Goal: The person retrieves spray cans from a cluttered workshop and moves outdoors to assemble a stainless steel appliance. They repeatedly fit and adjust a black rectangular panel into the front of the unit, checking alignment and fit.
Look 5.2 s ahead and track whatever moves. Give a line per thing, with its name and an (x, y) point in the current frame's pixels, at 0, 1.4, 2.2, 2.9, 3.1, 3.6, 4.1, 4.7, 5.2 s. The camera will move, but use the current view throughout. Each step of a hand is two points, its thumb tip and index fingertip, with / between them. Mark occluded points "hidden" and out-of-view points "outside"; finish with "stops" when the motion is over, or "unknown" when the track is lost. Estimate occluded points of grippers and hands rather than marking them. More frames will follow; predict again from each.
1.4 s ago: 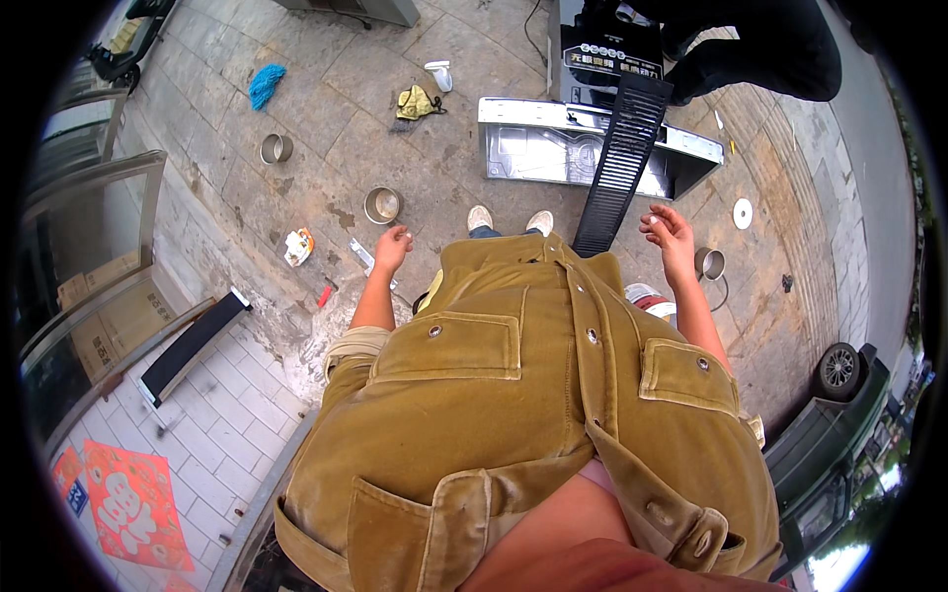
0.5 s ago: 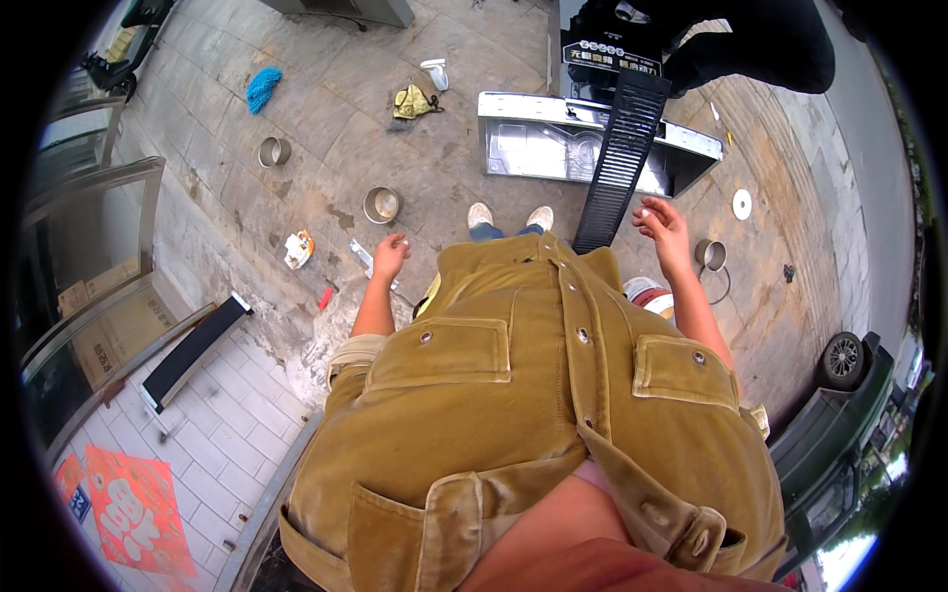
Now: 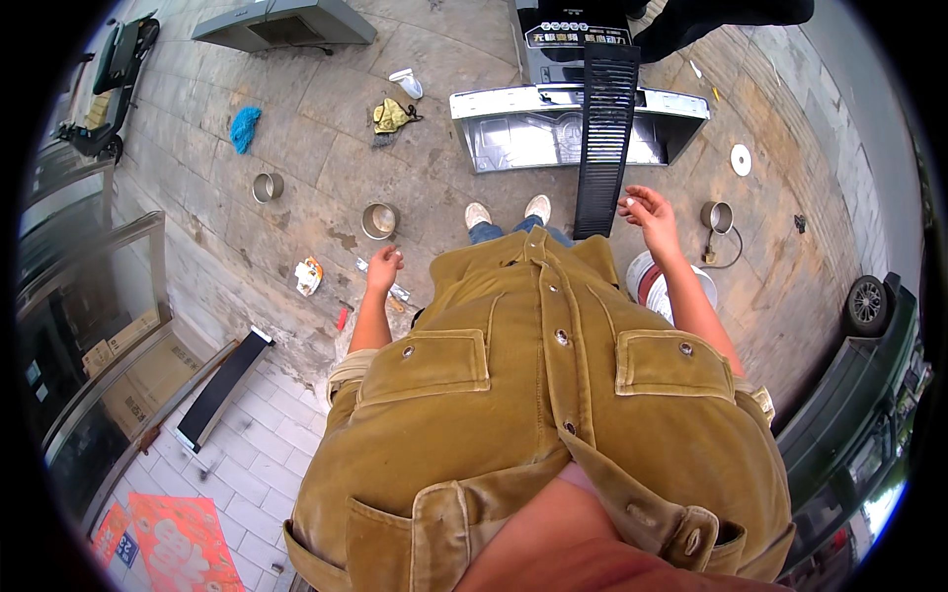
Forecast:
left hand: (399, 254)/(396, 247) (411, 182)/(412, 174) (460, 254)/(461, 241) (355, 280)/(354, 271) (351, 346)/(350, 341) (403, 399)/(402, 395) (345, 395)/(345, 390) (342, 408)/(345, 407) (299, 351)/(309, 349)
right hand: (629, 200)/(626, 189) (587, 338)/(591, 329) (617, 370)/(617, 365) (586, 337)/(587, 333) (593, 281)/(594, 274) (443, 227)/(444, 219) (334, 257)/(340, 249) (237, 272)/(241, 266) (194, 360)/(197, 360)

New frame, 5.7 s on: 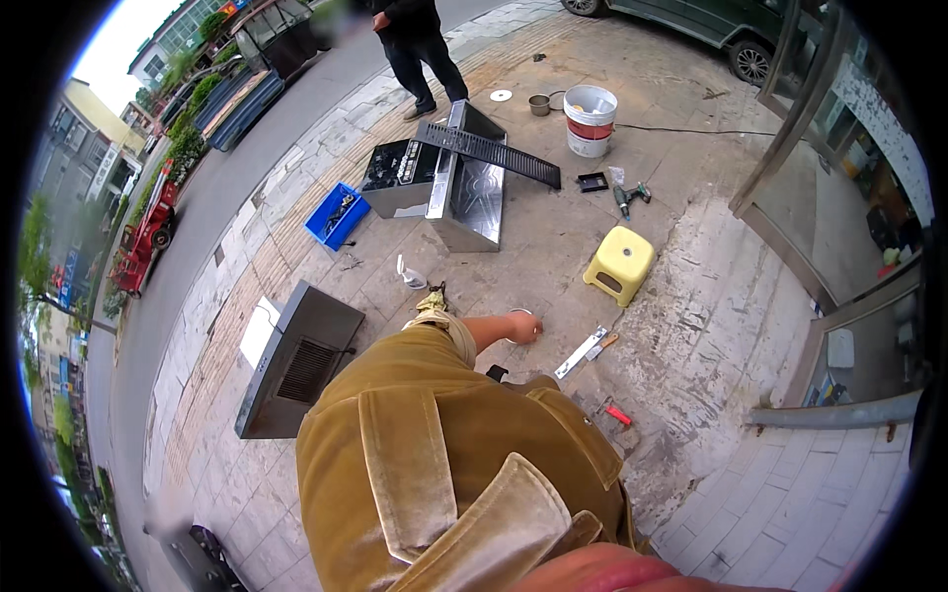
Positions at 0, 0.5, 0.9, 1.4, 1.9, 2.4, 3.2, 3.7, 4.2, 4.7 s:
long black rectangular panel: outside outside outside outside outside outside outside outside (695, 522) (648, 261)
left hand: (527, 341)/(531, 332) (468, 388)/(467, 380) (484, 430)/(485, 418) (465, 418)/(465, 406) (464, 419)/(465, 408) (467, 428)/(468, 415) (480, 435)/(481, 424) (489, 435)/(489, 424) (499, 379)/(500, 372) (522, 231)/(549, 258)
right hand: (629, 514)/(632, 509) (667, 504)/(668, 500) (671, 535)/(672, 531) (665, 533)/(667, 528) outside outside outside outside (756, 542)/(773, 533) (758, 229)/(746, 208)

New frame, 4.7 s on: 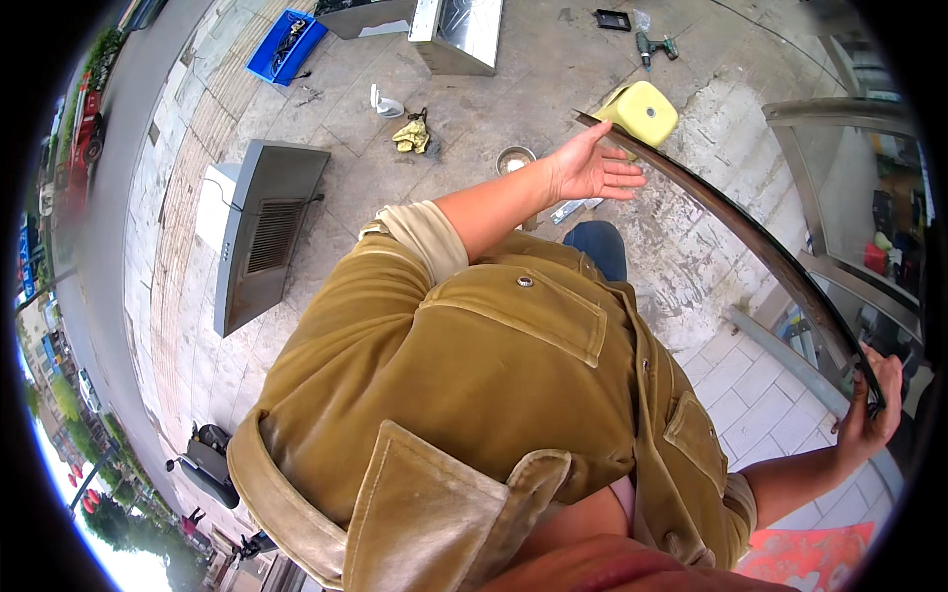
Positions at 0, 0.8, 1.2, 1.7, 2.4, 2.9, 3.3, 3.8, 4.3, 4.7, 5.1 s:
long black rectangular panel: (751, 237) (735, 14) outside outside outside outside outside outside outside outside outside
left hand: (608, 124)/(625, 159) outside/(652, 0) outside outside outside unknown

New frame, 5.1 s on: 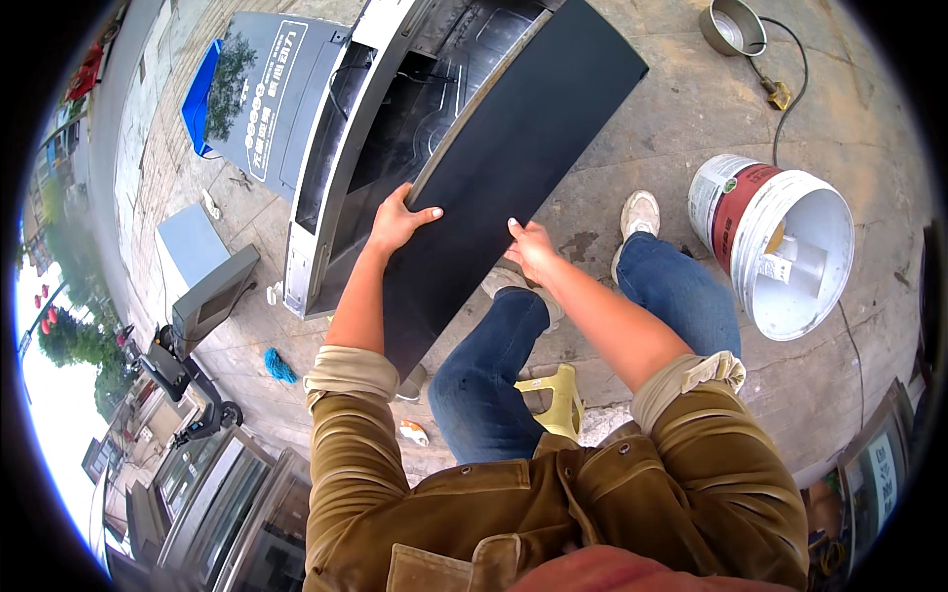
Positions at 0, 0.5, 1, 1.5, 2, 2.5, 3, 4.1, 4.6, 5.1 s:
long black rectangular panel: (481, 192) (470, 163) (484, 180) (525, 196) (518, 199) (520, 204) (523, 192) (523, 183) (523, 156) (505, 168)
left hand: (441, 213)/(423, 192) (444, 189)/(429, 176) (457, 209)/(437, 197) (495, 259)/(484, 250) (491, 253)/(478, 244) (500, 253)/(489, 240) (502, 241)/(491, 228) (502, 233)/(491, 221) (496, 216)/(491, 201) (481, 185)/(476, 166)
right hand: (510, 218)/(504, 224) (493, 184)/(495, 196) (507, 177)/(491, 185) (507, 187)/(502, 188) (505, 189)/(503, 187) (516, 185)/(507, 185) (520, 176)/(511, 179) (521, 171)/(514, 176) (512, 161)/(504, 163) (530, 138)/(515, 146)

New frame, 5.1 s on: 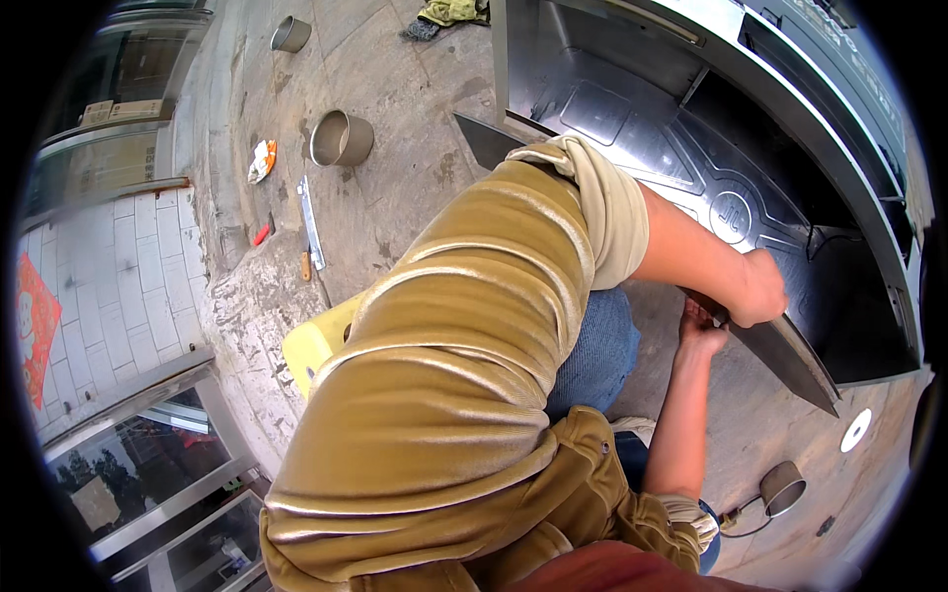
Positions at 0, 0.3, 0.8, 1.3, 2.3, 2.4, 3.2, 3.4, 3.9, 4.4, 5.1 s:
long black rectangular panel: (718, 305) (709, 291) (704, 272) (711, 260) (729, 232) (732, 232) (734, 229) (729, 226) (731, 231) (730, 233) (708, 257)
left hand: (742, 312)/(758, 302) (754, 299)/(769, 289) (761, 272)/(775, 264) (763, 255)/(781, 242) (756, 213)/(775, 192) (753, 208)/(772, 188) (754, 206)/(763, 183) (758, 207)/(767, 184) (762, 218)/(774, 194) (759, 222)/(770, 198) (764, 239)/(774, 215)
right hand: (730, 319)/(716, 294) (738, 322)/(722, 294) (741, 315)/(727, 287) (739, 302)/(721, 281) (722, 266)/(701, 260) (723, 265)/(702, 263) (723, 260)/(698, 254) (727, 263)/(702, 255) (730, 262)/(706, 256) (727, 267)/(707, 267) (802, 281)/(822, 267)

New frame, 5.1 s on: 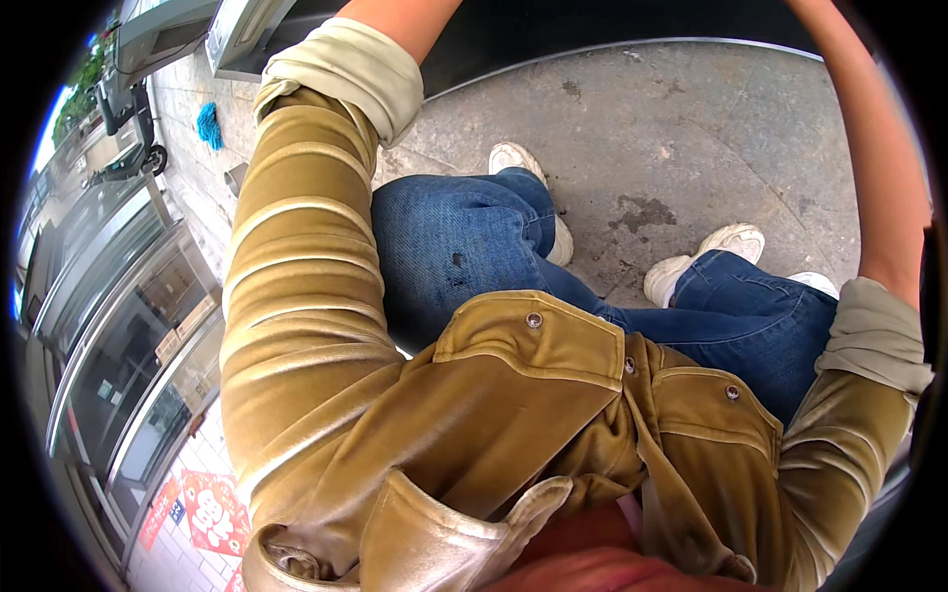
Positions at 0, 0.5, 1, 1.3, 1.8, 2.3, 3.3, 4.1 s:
long black rectangular panel: (592, 19) (542, 42) (589, 20) outside outside outside outside outside

